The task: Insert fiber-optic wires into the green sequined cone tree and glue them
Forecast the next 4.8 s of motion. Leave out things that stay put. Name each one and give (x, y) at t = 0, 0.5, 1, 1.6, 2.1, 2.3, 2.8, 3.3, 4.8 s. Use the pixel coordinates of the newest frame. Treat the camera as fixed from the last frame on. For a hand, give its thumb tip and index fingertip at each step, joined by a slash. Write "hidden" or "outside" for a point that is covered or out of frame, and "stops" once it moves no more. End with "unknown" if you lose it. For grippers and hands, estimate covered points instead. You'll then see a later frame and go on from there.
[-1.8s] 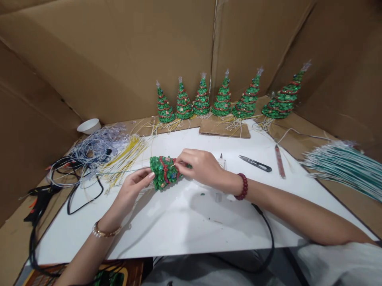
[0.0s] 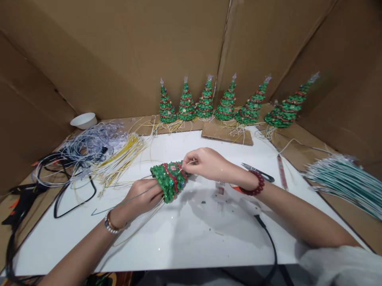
thin yellow-white light wire: (181, 169) (186, 177) (187, 171) (184, 175) (185, 177) (183, 177) (183, 177) (181, 179) (175, 184)
left hand: (161, 189)/(162, 197) (163, 187)/(162, 197) (165, 188)/(167, 198) (165, 188)/(167, 198) (165, 188)/(168, 198) (166, 188)/(167, 198) (166, 188)/(168, 199) (167, 188)/(170, 197) (171, 190)/(165, 197)
right hand: (187, 167)/(185, 173) (193, 174)/(193, 181) (195, 167)/(194, 173) (186, 171)/(187, 176) (192, 175)/(193, 179) (191, 176)/(194, 180) (190, 176)/(191, 181) (186, 179)/(186, 183) (176, 185)/(175, 186)

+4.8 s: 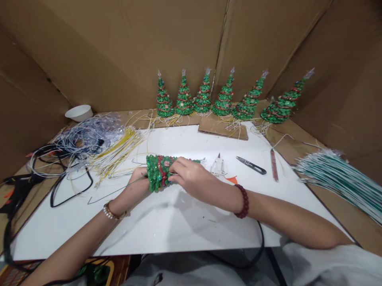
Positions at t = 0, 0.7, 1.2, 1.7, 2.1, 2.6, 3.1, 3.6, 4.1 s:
thin yellow-white light wire: (170, 174) hidden hidden (174, 173) (175, 171) (172, 169) (174, 169) (177, 172) (173, 166)
left hand: (167, 180)/(160, 187) (167, 180)/(160, 186) (166, 178)/(159, 185) (169, 178)/(164, 184) (166, 178)/(164, 182) (166, 179)/(169, 174) (161, 176)/(162, 182) (158, 176)/(160, 184) (159, 171)/(165, 170)
right hand: (171, 175)/(171, 176) (179, 171)/(179, 179) (174, 173)/(177, 179) (178, 173)/(180, 178) (180, 169)/(181, 174) (175, 170)/(175, 175) (180, 169)/(182, 175) (185, 166)/(188, 173) (179, 164)/(181, 168)

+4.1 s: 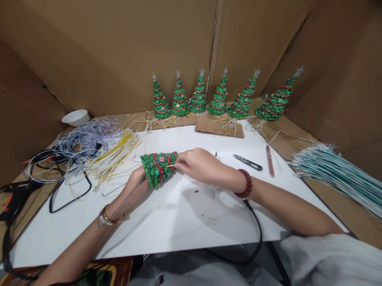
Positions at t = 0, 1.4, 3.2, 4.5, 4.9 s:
white hot glue gun: (217, 157) (217, 157) (217, 157) (211, 178) (219, 173)
left hand: (158, 172)/(164, 171) (155, 173)/(158, 181) (159, 173)/(165, 174) unknown
right hand: (177, 164)/(179, 168) (171, 167)/(176, 168) (171, 167)/(173, 171) (205, 187)/(220, 180) (226, 180)/(221, 174)

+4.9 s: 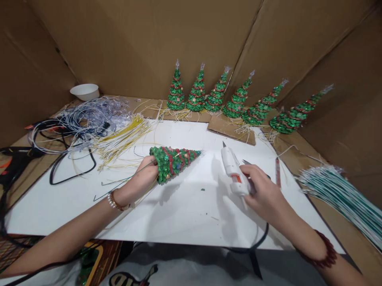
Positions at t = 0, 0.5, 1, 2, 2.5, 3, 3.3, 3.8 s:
white hot glue gun: (236, 174) (202, 190) (202, 188) (211, 186) (223, 179) (226, 170) stops
thin yellow-white light wire: (177, 156) (178, 156) (178, 156) (176, 157) (179, 160) (185, 166) stops
left hand: (173, 170)/(177, 161) (175, 167)/(179, 156) (175, 164)/(178, 155) (174, 169)/(177, 160) (172, 171)/(174, 170) unknown
right hand: (238, 183)/(234, 175) (212, 185)/(204, 186) (211, 182)/(206, 186) (232, 186)/(220, 183) (218, 177)/(221, 169) (191, 165)/(191, 167) (193, 166)/(189, 171) (190, 164)/(187, 171)

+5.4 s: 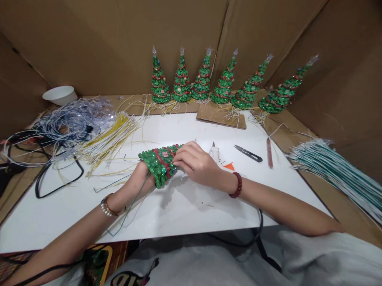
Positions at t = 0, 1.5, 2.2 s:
green sequined cone tree: (161, 163) (164, 158) (167, 156)
left hand: (165, 169)/(172, 167) (162, 178)/(167, 166) (163, 171)/(170, 164)

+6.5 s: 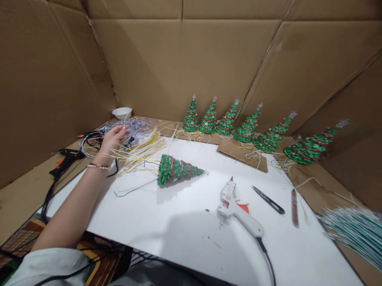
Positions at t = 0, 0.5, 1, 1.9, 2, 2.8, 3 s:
thin yellow-white light wire: (125, 122) (102, 99) (191, 190) (186, 163) (185, 168) (196, 168) (192, 171)
left hand: (130, 127)/(127, 128) (100, 111)/(102, 110) (175, 194)/(184, 196) (183, 165)/(176, 173) (186, 168)/(179, 177) (164, 171)/(161, 174) (163, 169)/(161, 170)

